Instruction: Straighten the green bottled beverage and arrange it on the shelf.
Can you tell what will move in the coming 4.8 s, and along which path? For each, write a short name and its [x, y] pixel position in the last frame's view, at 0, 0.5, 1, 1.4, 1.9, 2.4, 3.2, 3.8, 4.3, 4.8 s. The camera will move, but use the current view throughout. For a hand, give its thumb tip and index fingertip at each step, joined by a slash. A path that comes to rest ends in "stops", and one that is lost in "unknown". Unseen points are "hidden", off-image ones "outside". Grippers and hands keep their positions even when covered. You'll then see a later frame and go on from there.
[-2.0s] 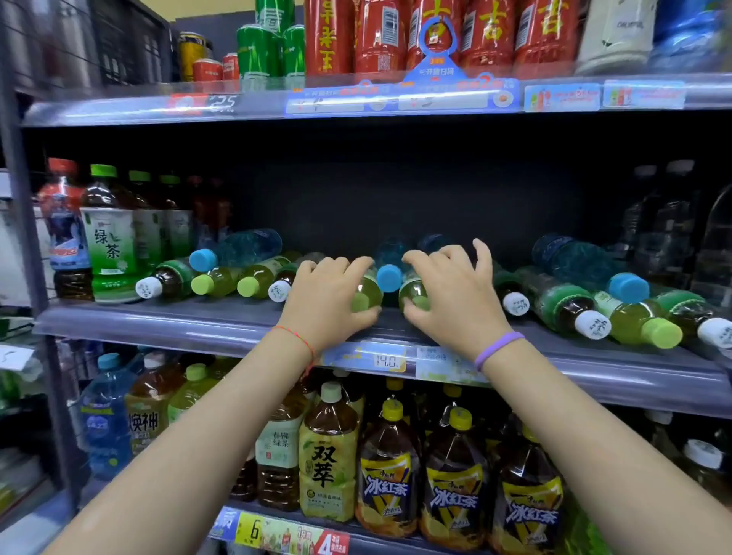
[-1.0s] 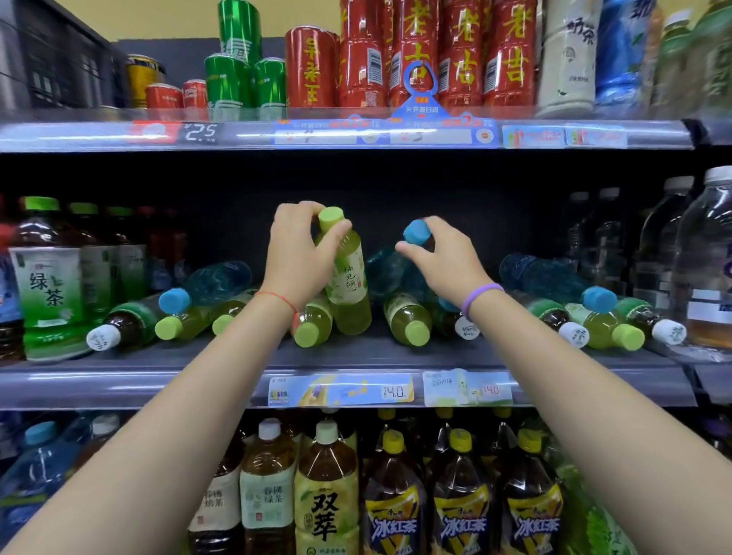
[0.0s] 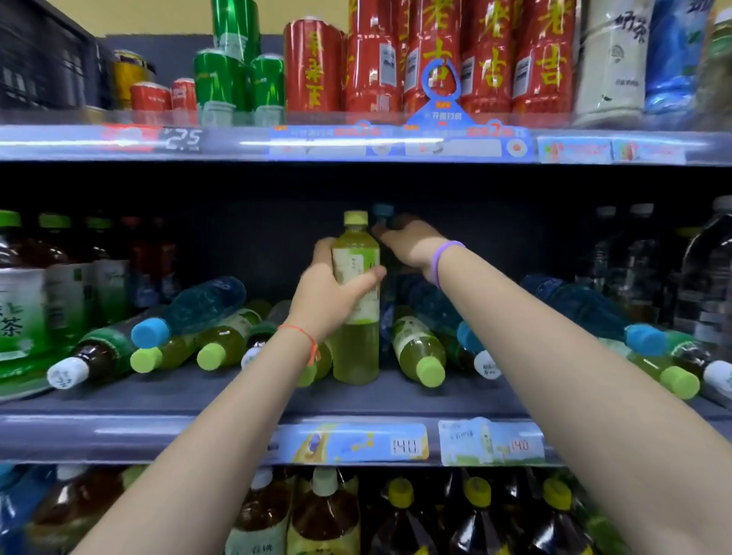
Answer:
yellow drink bottle with lime cap: [417, 347] [417, 347] [426, 352] [419, 329] [412, 295] [406, 299] stops
green-label tea bottle with white cap: [474, 352] [474, 352] [474, 352] [474, 352] [474, 352] [474, 352] [469, 348] [505, 290] [481, 282] [465, 282]
green-label tea bottle with white cap: [510, 341] [510, 341] [510, 341] [510, 341] [510, 341] [510, 341] [510, 341] [510, 341] [506, 330] [531, 301]
blue drink bottle with blue cap: [385, 280] [378, 247] stops
blue drink bottle with blue cap: [443, 311] [443, 311] [463, 325] [478, 311] [456, 277] [427, 280] [437, 252] stops
left hand: [381, 266]/[344, 244] [420, 299]/[403, 286] [425, 370]/[414, 338] [432, 342]/[420, 320] [431, 220]/[407, 202] [429, 288]/[400, 225] [463, 352]/[462, 330] [503, 318]/[466, 262] [493, 292]/[443, 249] [476, 309]/[434, 264]
right hand: [369, 224]/[384, 225] [420, 294]/[429, 286] [473, 342]/[459, 307] [453, 317]/[456, 289] [439, 227]/[441, 231] [409, 244]/[410, 243] [470, 364]/[477, 333] [509, 254]/[516, 247] [512, 349]/[514, 313] [546, 264]/[559, 265]

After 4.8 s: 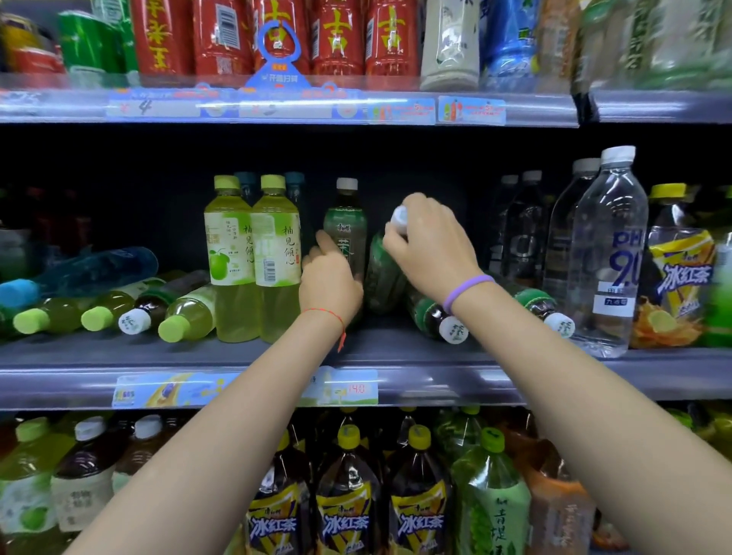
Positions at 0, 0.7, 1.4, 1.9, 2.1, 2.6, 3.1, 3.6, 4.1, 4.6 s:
yellow drink bottle with lime cap: [493, 319] [493, 319] [493, 319] [493, 319] [493, 319] [493, 319] [493, 319] [493, 319] [477, 314] [478, 318]
green-label tea bottle with white cap: [344, 246] [347, 237] [350, 224] stops
green-label tea bottle with white cap: [389, 261] [337, 256] [321, 258] stops
green-label tea bottle with white cap: [435, 315] [435, 315] [443, 315] [441, 315] [441, 315] [442, 310] [400, 255] [379, 259] [370, 251] [371, 255]
blue drink bottle with blue cap: hidden hidden [459, 274] [459, 277] [461, 275] [485, 237] [452, 249] [417, 251] [417, 243] [417, 243]
left hand: [357, 272]/[316, 229] [355, 281]/[308, 227] [415, 317]/[442, 288] [412, 319]/[427, 290] [414, 320]/[428, 291] [432, 320]/[450, 293] [420, 238]/[383, 199] [394, 269]/[384, 206] [403, 277]/[414, 253] [445, 319]/[451, 286]
right hand: [392, 223]/[407, 225] [319, 231]/[346, 250] [500, 262]/[454, 244] [478, 276]/[429, 262] [480, 280]/[432, 264] [473, 242]/[481, 218] [442, 235]/[458, 208] [398, 246]/[418, 226] [428, 263]/[436, 250] [451, 339]/[465, 304]

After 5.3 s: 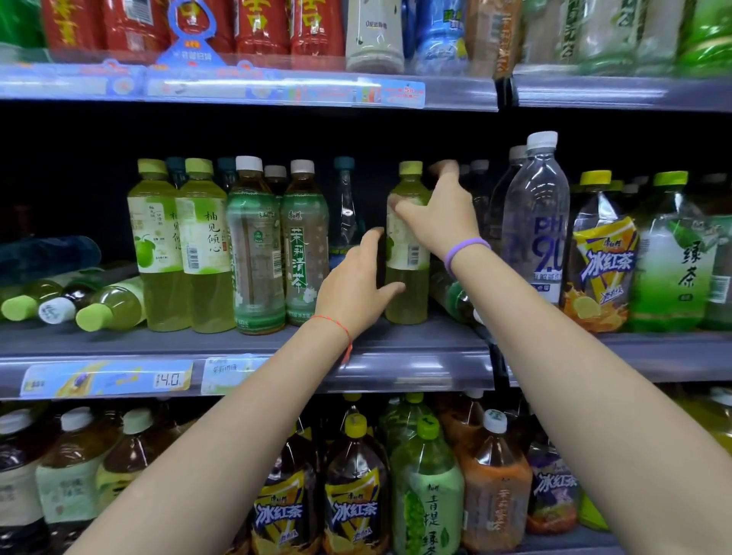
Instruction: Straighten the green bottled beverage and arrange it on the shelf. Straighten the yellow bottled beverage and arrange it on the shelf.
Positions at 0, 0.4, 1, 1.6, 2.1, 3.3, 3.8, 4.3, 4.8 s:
yellow drink bottle with lime cap: [117, 304] [117, 304] [117, 304] [117, 304] [117, 304] [61, 301] [11, 300] outside [6, 234]
yellow drink bottle with lime cap: [408, 244] [397, 239] [380, 239] stops
green-label tea bottle with white cap: [455, 300] [455, 300] [412, 296] [390, 278] [417, 244] [369, 244] stops
green-label tea bottle with white cap: [82, 295] [82, 295] [82, 295] [82, 295] [82, 295] [8, 293] outside outside outside
left hand: [401, 280]/[380, 224] [391, 278]/[390, 257] [383, 290]/[391, 277] [346, 246]/[365, 242] [398, 277]/[396, 251] [69, 323]/[82, 277] [53, 309]/[49, 291] [31, 236]/[31, 233] [24, 177]/[27, 178]
right hand: [392, 196]/[426, 176] [406, 257]/[414, 248] [418, 279]/[412, 276] [401, 297]/[395, 257] [392, 259]/[427, 231] [124, 298]/[98, 280] [107, 305]/[98, 290] [67, 188]/[110, 171] [91, 166]/[126, 151]

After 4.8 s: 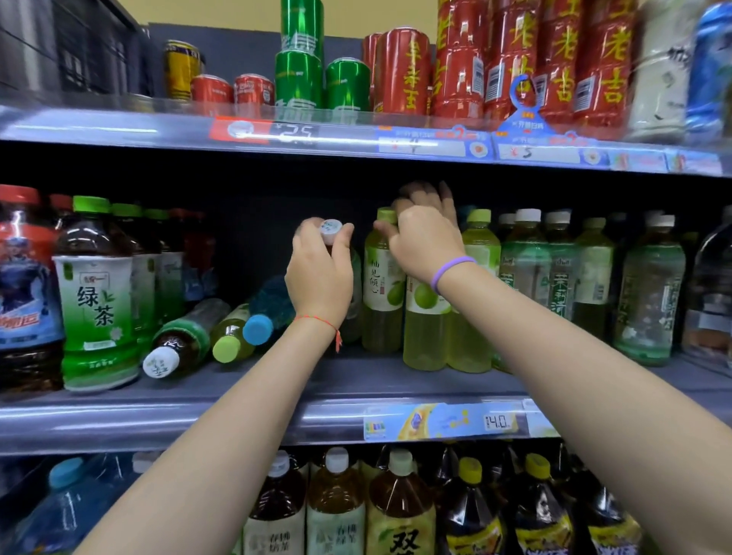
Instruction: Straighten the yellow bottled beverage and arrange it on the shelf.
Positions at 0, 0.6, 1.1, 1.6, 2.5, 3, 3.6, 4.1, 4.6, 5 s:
yellow drink bottle with lime cap: [310, 331] [310, 331] [310, 331] [318, 330] [335, 292] [337, 294] [337, 293] [319, 292] stops
yellow drink bottle with lime cap: [238, 332] [238, 332] [238, 332] [238, 332] [238, 332] [238, 332] [238, 332] [254, 330] [270, 327] [271, 330]
green-label tea bottle with white cap: [341, 280] [353, 278] [368, 278] [309, 277] [309, 277] [309, 277] [309, 277] [309, 277] hidden hidden
blue drink bottle with blue cap: [270, 311] [270, 311] [270, 311] [275, 308] [290, 298] [284, 275] [300, 281] [302, 269] stops
left hand: [344, 224]/[324, 223] [358, 226]/[331, 245] [351, 271]/[351, 272] [309, 342]/[292, 316] [308, 254]/[294, 251] [293, 211]/[277, 209] [312, 270]/[285, 260] [273, 309]/[268, 298] [269, 326]/[256, 308] [245, 320]/[245, 321]
right hand: [380, 213]/[395, 199] [370, 238]/[390, 203] [383, 246]/[396, 212] [312, 346]/[328, 306] [332, 199]/[351, 213] [310, 300]/[359, 274] [314, 314]/[360, 323] [299, 324]/[317, 335] [270, 349]/[261, 309] [254, 345]/[261, 311]

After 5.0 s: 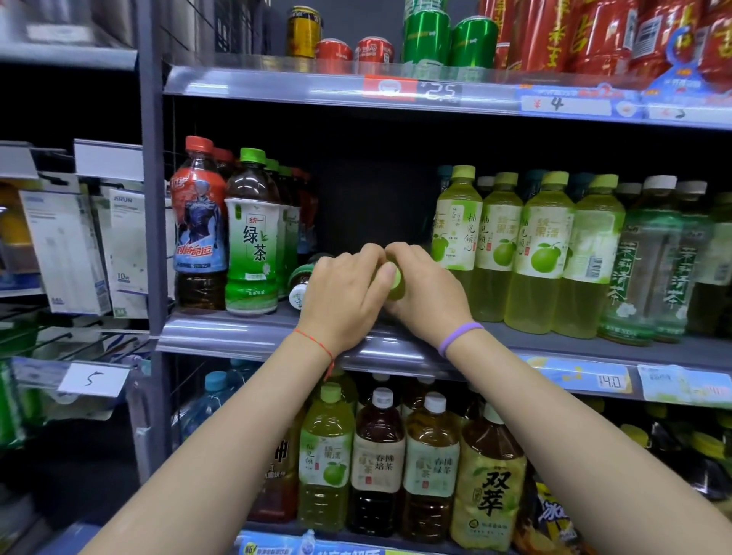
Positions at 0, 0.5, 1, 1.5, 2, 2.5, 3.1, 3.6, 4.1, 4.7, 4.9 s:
yellow drink bottle with lime cap: [455, 238] [455, 238] [455, 238] [455, 238] [455, 238] [455, 238] [455, 238] [455, 238] [455, 238] [390, 235] [388, 235]
yellow drink bottle with lime cap: [389, 279] [399, 276] [413, 244] [411, 240] [395, 242] [381, 238] [380, 237] [360, 222] [364, 231] [331, 235] [331, 235]
green-label tea bottle with white cap: [304, 284] [337, 283] [366, 242] [366, 240] [341, 236] [340, 232] [330, 233] [372, 237] [447, 246] [437, 245] [462, 247]
left hand: [382, 264]/[373, 268] [336, 292]/[333, 273] [376, 195]/[364, 171] [387, 202]/[360, 177] [338, 200]/[313, 179] [365, 261]/[311, 223] [345, 284]/[298, 237] [393, 266]/[352, 237] [383, 267]/[336, 239] [373, 260]/[357, 214] [408, 275]/[417, 252]
right hand: [378, 290]/[384, 260] [382, 296]/[399, 256] [397, 212]/[431, 186] [395, 200]/[435, 179] [378, 220]/[412, 235] [364, 271]/[385, 271] [375, 277]/[395, 274] [449, 249]/[433, 245] [451, 245]/[477, 253] [410, 273]/[422, 267] [436, 272]/[451, 272]

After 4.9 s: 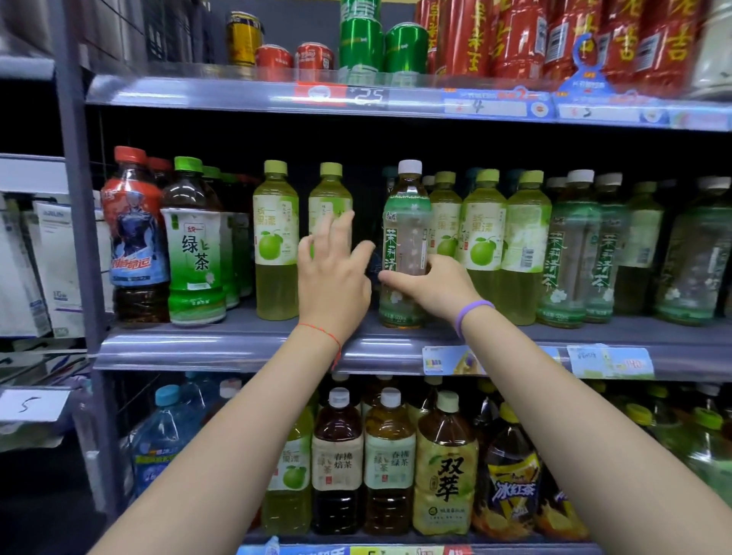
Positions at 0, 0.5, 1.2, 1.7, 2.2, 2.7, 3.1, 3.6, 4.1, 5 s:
yellow drink bottle with lime cap: [482, 245] [482, 245] [482, 245] [482, 245] [482, 245] [457, 245] [413, 241] [409, 246] [409, 246] hidden
yellow drink bottle with lime cap: [524, 248] [524, 248] [524, 248] [524, 248] [524, 248] [524, 248] [524, 248] [513, 250] [506, 249] [404, 244]
yellow drink bottle with lime cap: [444, 235] [444, 235] [439, 243] [428, 244] [366, 242] [356, 243] stops
yellow drink bottle with lime cap: [329, 237] [310, 237] [306, 243] stops
green-label tea bottle with white cap: [406, 245] [413, 245] [511, 248] [545, 248] [545, 249] [546, 247] [483, 244] stops
left hand: [353, 275]/[361, 252] [374, 278]/[354, 290] [455, 259]/[417, 248] [447, 264]/[406, 248] [438, 255]/[425, 208] [470, 278]/[428, 255] [437, 274]/[420, 228] [481, 286]/[466, 247] [477, 292]/[461, 268] [438, 272]/[376, 222]
right hand: [379, 270]/[397, 270] [388, 276]/[421, 273] [469, 282]/[508, 291] [497, 284]/[550, 261] [497, 283]/[540, 262] [500, 286]/[530, 272] [479, 282]/[498, 288] [508, 226]/[504, 190] [505, 204]/[507, 184] [430, 169]/[451, 136]

